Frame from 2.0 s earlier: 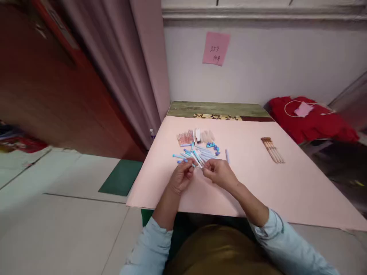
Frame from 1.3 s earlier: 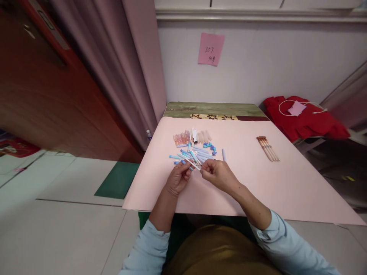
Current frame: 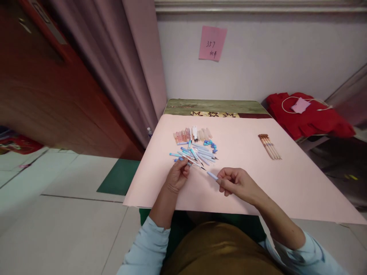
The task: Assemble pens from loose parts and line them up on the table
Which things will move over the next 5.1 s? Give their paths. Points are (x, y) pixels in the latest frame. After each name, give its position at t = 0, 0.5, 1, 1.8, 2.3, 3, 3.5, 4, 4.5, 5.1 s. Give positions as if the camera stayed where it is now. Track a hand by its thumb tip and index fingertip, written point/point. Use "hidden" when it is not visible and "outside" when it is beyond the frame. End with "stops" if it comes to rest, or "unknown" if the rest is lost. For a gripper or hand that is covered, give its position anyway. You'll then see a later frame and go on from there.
light blue pen barrel: (214, 176) (211, 176) (208, 175) (205, 171) (204, 170) (205, 167) (206, 168) (204, 173) (208, 175) (213, 165)
blue pen upper section with clip: (183, 155) (183, 156) (183, 156) (183, 156) (184, 159) (185, 159) (188, 159) (192, 165) (194, 166) (197, 155)
left hand: (188, 159)/(187, 159) (190, 160)/(188, 160) (190, 160)/(188, 161) (188, 160)/(188, 156) (190, 160)/(191, 159) (187, 159)/(188, 157) (189, 159)/(189, 157) (188, 160)/(188, 160) (191, 161)/(193, 160) (202, 154)/(200, 156)
right hand: (217, 182)/(218, 185) (212, 180)/(214, 183) (210, 178)/(213, 183) (206, 172)/(206, 176) (206, 173)/(206, 174) (205, 167)/(207, 167) (206, 169)/(208, 168) (206, 175)/(206, 175) (207, 175)/(209, 174) (215, 163)/(215, 174)

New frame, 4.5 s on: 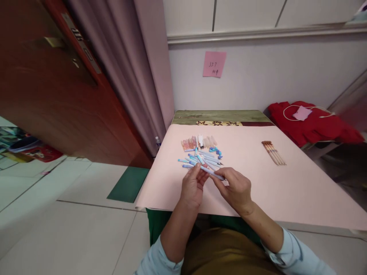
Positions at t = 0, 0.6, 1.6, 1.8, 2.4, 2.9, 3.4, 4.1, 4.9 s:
light blue pen barrel: (214, 175) (217, 166) (225, 155) (222, 156) (226, 157) (222, 157) (223, 157) (223, 158) (230, 151)
blue pen upper section with clip: (202, 168) (204, 158) (211, 149) (210, 148) (211, 149) (211, 149) (212, 149) (213, 150) (227, 141)
left hand: (200, 164)/(201, 164) (209, 157)/(207, 160) (216, 147)/(214, 150) (217, 148)/(215, 151) (220, 151)/(220, 154) (219, 151)/(220, 155) (219, 151)/(218, 152) (220, 152)/(220, 155) (181, 159)/(178, 154)
right hand: (214, 176)/(216, 175) (221, 166)/(221, 176) (226, 156)/(227, 159) (228, 155)/(227, 166) (225, 159)/(225, 159) (224, 159)/(223, 166) (224, 160)/(224, 162) (225, 159)/(224, 166) (232, 152)/(228, 156)

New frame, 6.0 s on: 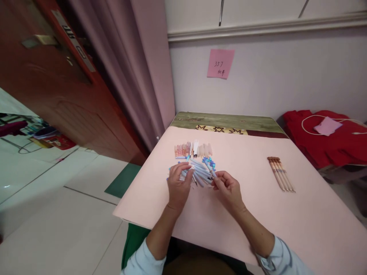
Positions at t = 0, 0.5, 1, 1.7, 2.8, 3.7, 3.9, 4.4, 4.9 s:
light blue pen barrel: (213, 173) (213, 176) (214, 175) (228, 173) (221, 172) (227, 170) (227, 169) (227, 171) (217, 171)
blue pen upper section with clip: (208, 164) (208, 167) (208, 166) (225, 157) (215, 161) (221, 158) (222, 157) (221, 157) (210, 163)
small blue pen top button: hidden hidden hidden hidden hidden hidden hidden (206, 158) (198, 157)
left hand: (192, 170)/(190, 168) (212, 165)/(209, 168) (208, 165)/(205, 165) (199, 162)/(201, 162) (206, 159)/(200, 157) (205, 162)/(205, 161) (204, 161)/(205, 159) (204, 158)/(206, 158) (201, 158)/(198, 157)
right hand: (215, 178)/(213, 178) (212, 179)/(212, 177) (215, 178)/(213, 177) (229, 166)/(223, 168) (223, 169)/(219, 173) (227, 167)/(224, 170) (227, 166)/(223, 169) (227, 165)/(221, 169) (220, 171)/(217, 176)

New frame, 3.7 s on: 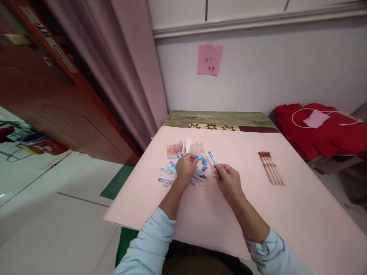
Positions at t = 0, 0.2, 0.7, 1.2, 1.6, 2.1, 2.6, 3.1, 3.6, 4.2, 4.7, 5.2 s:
light blue pen barrel: (217, 168) (217, 167) (218, 169) (207, 170) (204, 174) (203, 173) (201, 174) (200, 172) (199, 174) (214, 161) (284, 163) (278, 165)
blue pen upper section with clip: (212, 157) (212, 155) (211, 155) (201, 162) (196, 167) (195, 166) (193, 166) (194, 163) (193, 165) (210, 153) (280, 154) (274, 155)
small blue pen top button: hidden hidden (198, 156) (189, 157) (190, 158) (190, 157) (187, 157) (189, 157) (190, 159) (208, 146) (278, 148) (273, 150)
left hand: (196, 161)/(196, 159) (196, 160)/(196, 157) (196, 157)/(198, 157) (190, 158)/(189, 157) (190, 162)/(191, 158) (189, 161)/(192, 157) (190, 161)/(185, 153) (189, 158)/(189, 155) (191, 159)/(190, 158) (158, 165)/(158, 161) (147, 176)/(146, 174) unknown
right hand: (217, 165)/(214, 168) (217, 164)/(214, 167) (217, 163)/(212, 167) (210, 169)/(207, 175) (206, 173)/(205, 178) (205, 173)/(205, 179) (201, 179)/(202, 175) (203, 176)/(203, 178) (202, 178)/(202, 176) (216, 165)/(216, 166) (288, 166)/(288, 169) (282, 165)/(283, 169)

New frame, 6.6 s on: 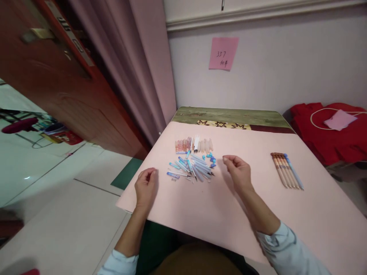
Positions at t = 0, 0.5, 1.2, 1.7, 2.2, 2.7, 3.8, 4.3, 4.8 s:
blue-purple pen upper section with clip: (173, 176) (173, 176) (174, 171) (210, 170) (209, 169) (186, 166) (160, 168) stops
small metal spring: (174, 180) (174, 180) (174, 180) (174, 180) (174, 180) (174, 180) (174, 180) (171, 183) (189, 181)
left hand: (155, 172)/(155, 171) (169, 178)/(174, 174) (171, 173)/(174, 171) (204, 172)/(209, 172) (209, 169)/(205, 166) (187, 163)/(188, 165) (158, 167)/(161, 167) stops
right hand: (225, 158)/(224, 158) (226, 161)/(226, 162) (227, 160)/(226, 161) (209, 174)/(209, 168) (211, 172)/(212, 169) (217, 167)/(215, 169) (196, 169)/(196, 170) (174, 182)/(176, 184) (193, 183)/(193, 185)

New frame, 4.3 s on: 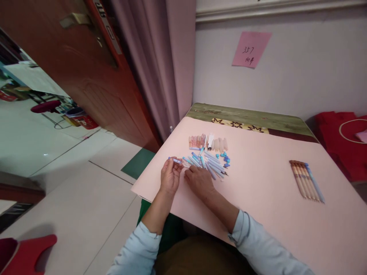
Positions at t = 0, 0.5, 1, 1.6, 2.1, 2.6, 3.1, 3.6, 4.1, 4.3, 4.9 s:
blue-purple pen upper section with clip: (175, 160) (177, 160) (185, 163) (196, 170) (195, 170) (196, 170) (195, 170) (186, 163) (186, 163) (187, 163) (192, 168)
small metal spring: (186, 175) (203, 175) (207, 178) (206, 179) (206, 179) (206, 179) (206, 179) (206, 179) (206, 179) (206, 178) (207, 174)
left hand: (174, 158)/(176, 159) (176, 159)/(178, 159) (186, 164)/(185, 162) (197, 172)/(196, 168) (196, 171)/(196, 168) (197, 171)/(198, 169) (196, 171)/(198, 170) (183, 164)/(184, 162) (184, 164)/(184, 162) (185, 164)/(185, 162) (194, 169)/(194, 167)
right hand: (188, 175)/(189, 177) (206, 178)/(206, 181) (210, 176)/(209, 176) (210, 171)/(212, 165) (206, 174)/(208, 169) (206, 175)/(208, 169) (207, 177)/(207, 170) (226, 164)/(226, 160) (208, 180)/(208, 181) (208, 179)/(208, 183) (209, 175)/(208, 175)

